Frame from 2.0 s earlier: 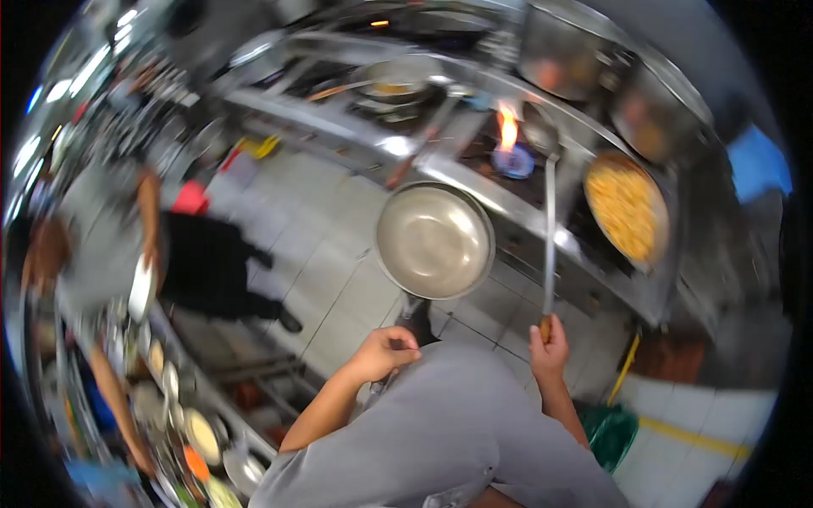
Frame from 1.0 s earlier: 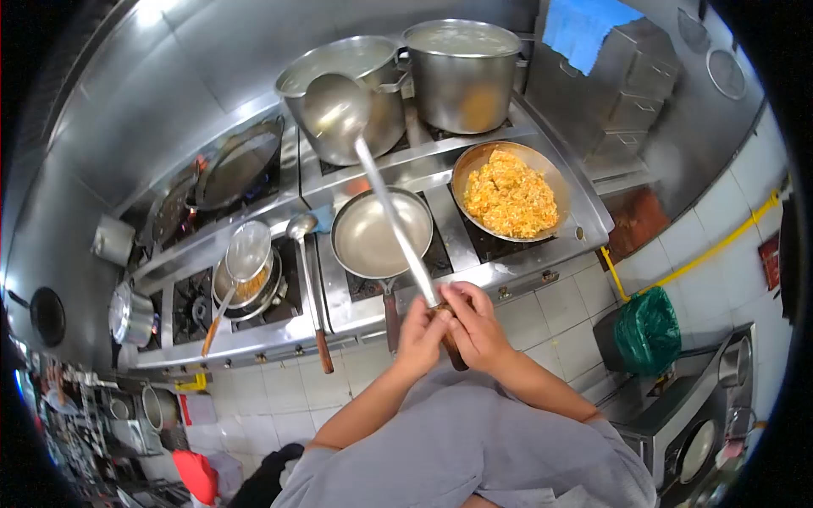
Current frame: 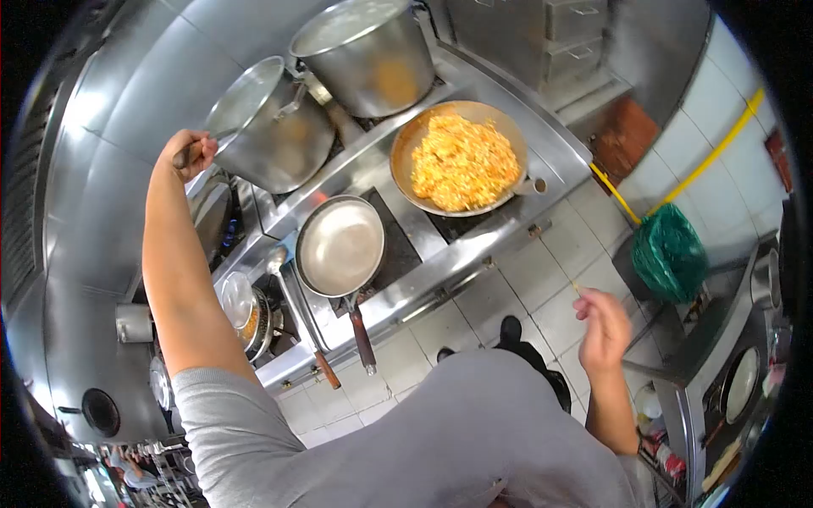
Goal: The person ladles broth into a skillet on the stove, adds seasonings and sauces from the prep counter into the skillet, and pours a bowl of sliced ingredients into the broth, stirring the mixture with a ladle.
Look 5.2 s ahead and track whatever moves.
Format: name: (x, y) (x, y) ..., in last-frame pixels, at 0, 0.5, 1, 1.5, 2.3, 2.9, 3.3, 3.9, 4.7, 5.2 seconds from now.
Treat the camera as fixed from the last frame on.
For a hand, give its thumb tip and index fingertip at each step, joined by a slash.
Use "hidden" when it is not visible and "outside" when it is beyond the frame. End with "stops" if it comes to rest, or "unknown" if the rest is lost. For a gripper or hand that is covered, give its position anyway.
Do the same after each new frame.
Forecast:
long steel ladle with wooden grip: (224, 136) (188, 136) (175, 232) (295, 321) (211, 137) (171, 172) (189, 283) (213, 294) (193, 135) (154, 228)
left hand: (208, 131)/(208, 136) (162, 137)/(167, 143) (142, 275)/(159, 266) (296, 374)/(283, 347) (197, 131)/(195, 133) (136, 189)/(156, 181) (160, 322)/(189, 309) (229, 352)/(211, 322) (163, 137)/(168, 139) (123, 259)/(136, 258)
right hand: (593, 316)/(587, 305) (580, 384)/(581, 384) (569, 337)/(571, 340) (567, 339)/(571, 342) (564, 390)/(568, 389) (572, 361)/(575, 365) (567, 347)/(567, 349) (567, 350)/(570, 350) (560, 390)/(563, 392) (572, 353)/(571, 350)

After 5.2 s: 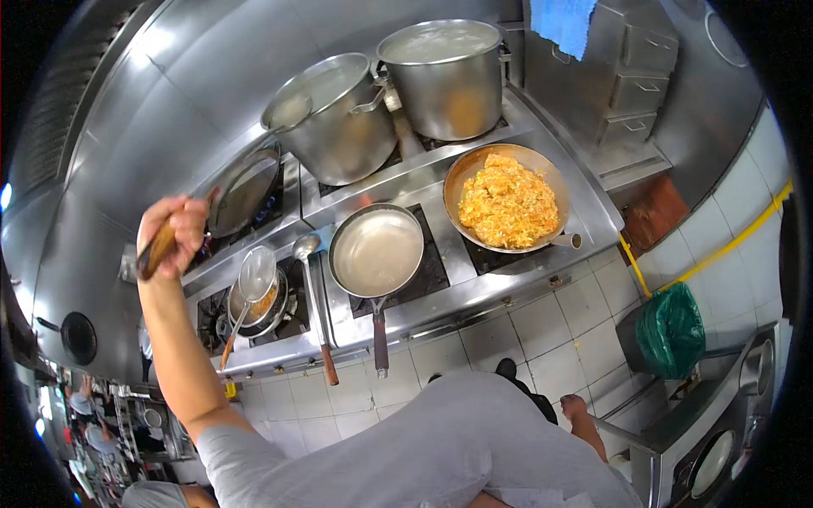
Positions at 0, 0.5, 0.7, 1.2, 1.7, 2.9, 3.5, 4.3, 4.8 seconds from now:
long steel ladle with wooden grip: (226, 175) (314, 320) (289, 307) (294, 110) (290, 92) (344, 348) (403, 491) outside (375, 506)
left hand: (182, 193)/(197, 197) (304, 364)/(310, 344) (282, 372)/(276, 335) (288, 130)/(286, 124) (263, 83)/(264, 85) (353, 406)/(332, 382) outside outside outside
right hand: (562, 404)/(561, 401) (558, 402)/(556, 402) (557, 399)/(557, 402) (555, 419)/(556, 419) (554, 443)/(553, 442) (553, 337)/(552, 337) (506, 400)/(510, 395) (472, 439)/(476, 431) (412, 489)/(414, 479)

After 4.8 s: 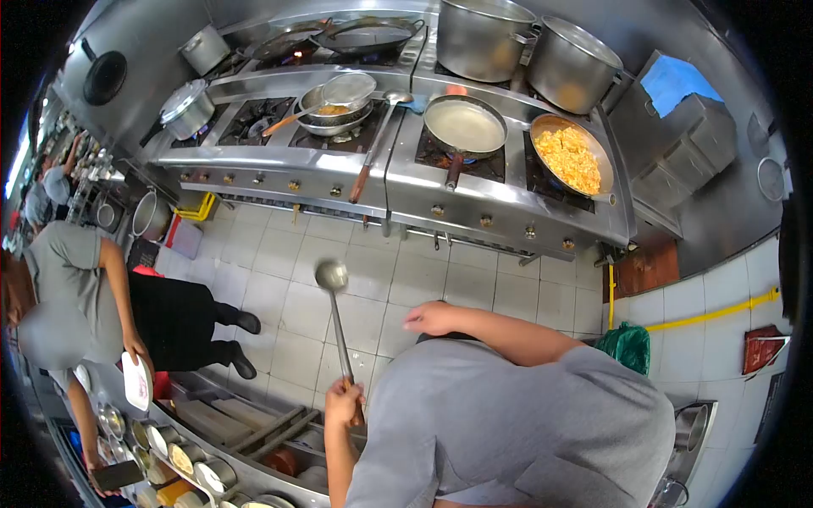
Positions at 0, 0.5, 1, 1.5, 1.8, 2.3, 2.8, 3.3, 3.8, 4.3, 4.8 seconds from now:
long steel ladle with wooden grip: (340, 343) (452, 109) (536, 18) (546, 10) (557, 11) (546, 65) (514, 130) (469, 111) (369, 304) (353, 349) (301, 379)
left hand: (359, 382)/(359, 381) (379, 319)/(362, 309) (406, 347)/(382, 339) (402, 362)/(378, 359) (393, 362)/(370, 355) (376, 372)/(356, 362) (361, 380)/(341, 371) (391, 372)/(375, 367) (412, 379)/(419, 386) (404, 419)/(421, 411) (351, 448)/(353, 451)
right hand: (407, 326)/(406, 321) (441, 175)/(443, 176) (540, 32)/(540, 37) (547, 9)/(551, 12) (562, 13)/(563, 17) (563, 73)/(557, 80) (528, 183)/(534, 164) (483, 185)/(487, 189) (425, 283)/(432, 272) (389, 327)/(398, 311) (341, 369)/(355, 356)

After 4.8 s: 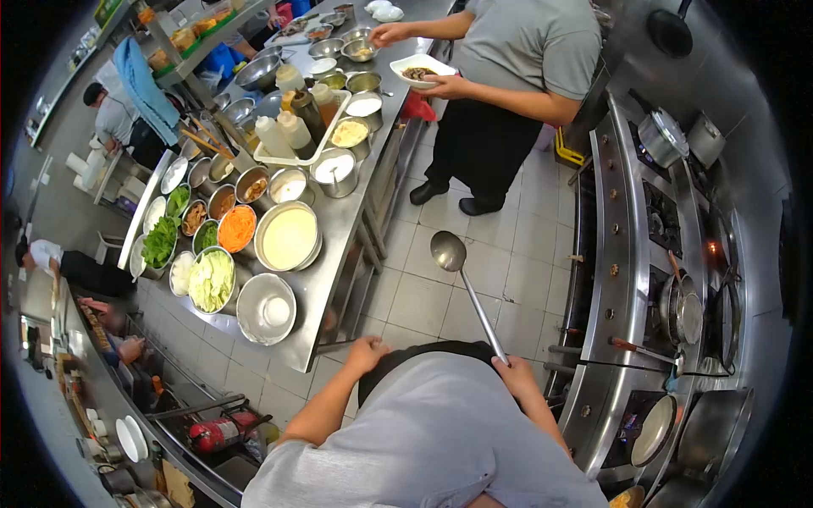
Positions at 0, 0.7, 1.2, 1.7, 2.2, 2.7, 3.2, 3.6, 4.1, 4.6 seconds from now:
long steel ladle with wooden grip: (478, 309) (481, 204) (477, 145) (442, 144) (453, 148) (436, 152) (456, 149) (453, 145) (443, 143) (442, 143)
small metal spoon: (334, 175) (328, 155) (311, 172) (327, 130) (323, 156) (328, 125) (333, 136) (317, 140) (317, 143) (327, 131)
left hand: (387, 343)/(379, 342) (334, 144)/(329, 145) (288, 158)/(297, 160) (295, 119)/(304, 121) (310, 136)/(313, 143) (311, 109)/(315, 113) (319, 117)/(324, 123) (290, 126)/(299, 128) (290, 129)/(297, 132) (294, 117)/(303, 119)
right hand: (495, 357)/(500, 365) (506, 239)/(513, 252) (504, 187)/(502, 191) (492, 180)/(482, 179) (489, 183)/(482, 183) (481, 186)/(474, 186) (490, 191)/(483, 188) (489, 187)/(483, 185) (482, 184)/(476, 182) (480, 182)/(474, 181)

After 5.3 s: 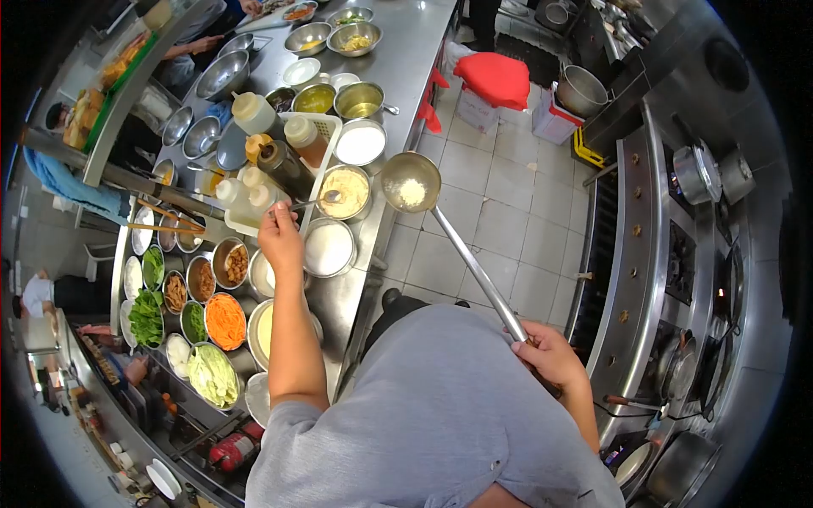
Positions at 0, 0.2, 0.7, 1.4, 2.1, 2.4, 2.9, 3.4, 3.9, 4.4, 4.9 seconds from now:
long steel ladle with wooden grip: (471, 263) (473, 263) (472, 267) (475, 269) (498, 271) (499, 266) (497, 254) (498, 251) (504, 252) (497, 246) (478, 244)
small metal spoon: (314, 201) (303, 201) (330, 197) (361, 127) (344, 144) (342, 139) (365, 136) (352, 133) (350, 144) (341, 134) (357, 125)
left hand: (281, 201)/(289, 201) (263, 205)/(274, 204) (307, 187)/(310, 190) (347, 123)/(346, 121) (314, 133)/(324, 136) (301, 134)/(314, 135) (308, 127)/(324, 129) (305, 126)/(320, 127) (321, 134)/(332, 137) (293, 133)/(307, 133) (325, 127)/(326, 122)
right hand: (514, 345)/(505, 332) (514, 347)/(504, 331) (511, 349)/(502, 336) (511, 353)/(503, 340) (521, 351)/(515, 338) (523, 347)/(516, 333) (527, 339)/(517, 326) (525, 338)/(515, 326) (528, 338)/(518, 324) (527, 334)/(516, 320) (517, 332)/(504, 316)

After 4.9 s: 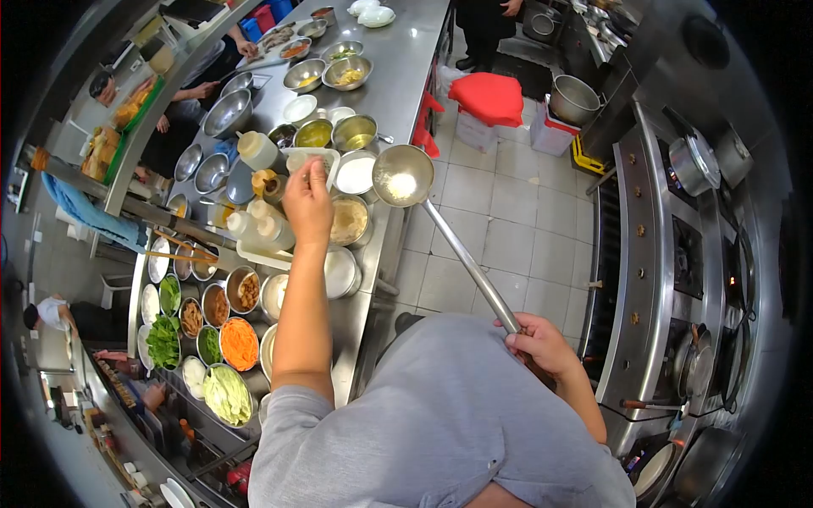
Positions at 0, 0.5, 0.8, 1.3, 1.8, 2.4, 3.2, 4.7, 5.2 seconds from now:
long steel ladle with wooden grip: (465, 257) (473, 252) (465, 248) (453, 247) (543, 233) (624, 504) outside (642, 498) (644, 429)
small metal spoon: (343, 157) (335, 175) (313, 164) (342, 158) (353, 203) (353, 203) (353, 203) (353, 203) hidden
translucent squeeze bottle: (244, 227) (244, 227) (244, 227) (244, 227) (244, 227) hidden hidden (242, 229) (287, 191)
left hand: (317, 161)/(319, 157) (310, 174)/(317, 173) (287, 168)/(295, 165) (319, 170)/(322, 165) (294, 224)/(264, 206) (465, 302)/(478, 276) (527, 471)/(541, 459) (256, 224)/(230, 213) (314, 205)/(283, 159)
right hand: (508, 338)/(495, 324) (510, 335)/(498, 321) (506, 330)/(495, 317) (497, 325)/(485, 313) (537, 300)/(532, 286) (617, 483)/(618, 483) outside (617, 500)/(616, 505) (600, 461)/(615, 442)

